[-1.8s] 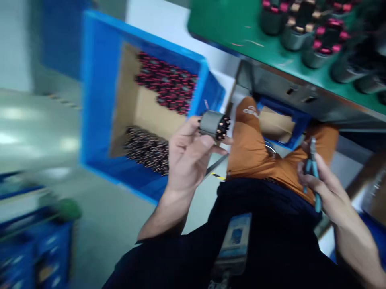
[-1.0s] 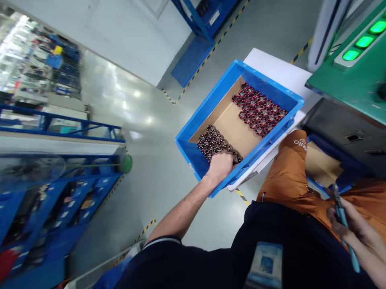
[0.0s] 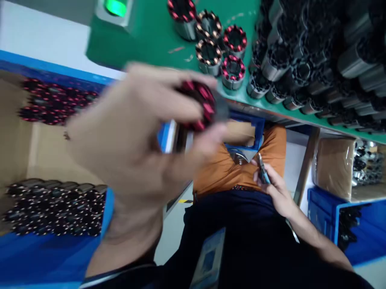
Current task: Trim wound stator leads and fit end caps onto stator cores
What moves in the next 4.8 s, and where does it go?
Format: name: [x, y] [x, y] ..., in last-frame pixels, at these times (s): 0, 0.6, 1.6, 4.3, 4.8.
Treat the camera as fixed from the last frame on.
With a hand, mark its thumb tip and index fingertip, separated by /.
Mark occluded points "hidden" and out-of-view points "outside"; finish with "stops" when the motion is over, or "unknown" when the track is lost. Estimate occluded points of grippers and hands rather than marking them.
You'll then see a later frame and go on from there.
teal-handled cutting pliers: [263, 170] [269, 173] [273, 171] hidden [237, 174]
red-wound stator: [213, 102] [244, 158] [252, 158] [47, 140] hidden
right hand: [259, 186]/[250, 166] [264, 188]/[254, 157] [267, 179]/[261, 153] unknown

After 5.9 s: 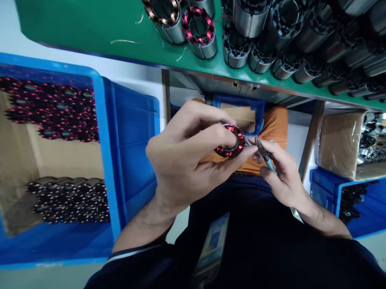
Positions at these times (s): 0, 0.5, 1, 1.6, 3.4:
teal-handled cutting pliers: [265, 155] [259, 160] [256, 145] [256, 151] [239, 151]
red-wound stator: [230, 141] [223, 153] [218, 136] [226, 134] hidden
left hand: [255, 145]/[233, 146] [246, 155]/[226, 157] [221, 144]/[219, 142] [239, 139]/[218, 151] [35, 93]/outside
right hand: [262, 168]/[245, 141] [257, 173]/[234, 146] [248, 160]/[237, 132] [251, 155]/[240, 127] [238, 164]/[230, 134]

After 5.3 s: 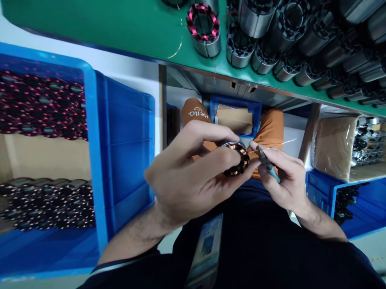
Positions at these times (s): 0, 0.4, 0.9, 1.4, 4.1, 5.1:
teal-handled cutting pliers: [267, 164] [261, 156] [260, 156] [266, 158] [262, 164] [266, 161]
copper-wound stator: [235, 158] [231, 141] [230, 133] [240, 134] hidden hidden
copper-wound stator: [175, 2] hidden hidden hidden outside [233, 152]
left hand: [267, 170]/[244, 155] [238, 159]/[229, 152] [254, 142]/[230, 154] [256, 142]/[244, 151] outside [259, 160]/[245, 161]
right hand: [260, 170]/[246, 146] [252, 164]/[243, 135] [251, 161]/[247, 128] [254, 164]/[253, 130] [256, 174]/[249, 157] [262, 174]/[246, 143]

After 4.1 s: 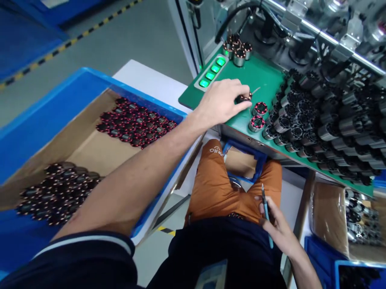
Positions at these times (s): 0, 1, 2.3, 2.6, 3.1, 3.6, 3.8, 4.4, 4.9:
teal-handled cutting pliers: [266, 210] [275, 203] [273, 193] [268, 185] [260, 190] [253, 195] [253, 198] [268, 202] [275, 198]
copper-wound stator: [244, 100] [257, 188] [266, 176] [248, 161] [106, 169] [125, 191] hidden hidden hidden
red-wound stator: [256, 124] [256, 124] [256, 124] [256, 124] [256, 124] [256, 124] [256, 124] [254, 126] [260, 181]
left hand: [250, 103]/[246, 102] [272, 198]/[264, 195] [272, 182]/[264, 179] [252, 163]/[244, 164] [118, 172]/[119, 160] [121, 196]/[143, 180] [143, 170]/[158, 152] [261, 137]/[255, 131] [271, 191]/[259, 186]
right hand: [259, 218]/[255, 199] [269, 215]/[264, 184] [264, 194]/[269, 173] [263, 193]/[263, 170] unknown

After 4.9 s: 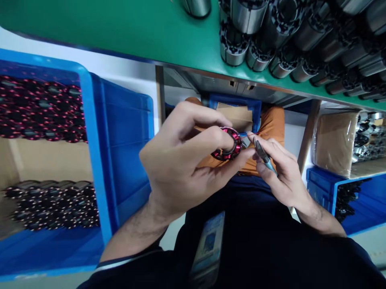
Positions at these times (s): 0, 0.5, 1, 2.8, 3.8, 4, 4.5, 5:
teal-handled cutting pliers: [264, 155] [260, 156] [259, 151] [250, 152] [247, 161] [260, 157] [269, 154] [268, 155]
red-wound stator: [228, 144] [226, 149] [227, 126] [7, 149] [14, 144] stops
red-wound stator: [197, 6] [197, 6] [197, 6] [197, 6] outside outside [234, 141] [237, 147]
left hand: [253, 151]/[232, 150] [249, 149]/[229, 154] [238, 132]/[229, 137] [25, 139]/[9, 146] [201, 14]/outside [206, 14]/[192, 5] [259, 153]/[237, 146] [259, 153]/[237, 152]
right hand: [256, 165]/[242, 134] [253, 163]/[236, 136] [250, 159]/[245, 127] [245, 163]/[240, 141] [245, 169]/[233, 150] [255, 165]/[248, 145] [260, 164]/[250, 130] [260, 166]/[244, 135]

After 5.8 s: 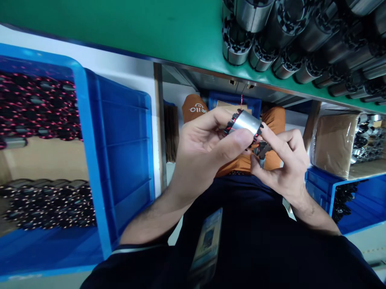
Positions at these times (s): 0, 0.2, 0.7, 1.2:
teal-handled cutting pliers: [262, 151] [264, 148] [262, 144] [252, 138]
red-wound stator: [244, 128] [249, 132] [241, 125] outside
left hand: [250, 134]/[248, 136] [260, 137]/[252, 143] [255, 122]/[243, 130] outside
right hand: [254, 154]/[251, 126] [256, 149]/[254, 122] [254, 148]/[249, 120] [249, 148]/[255, 118]

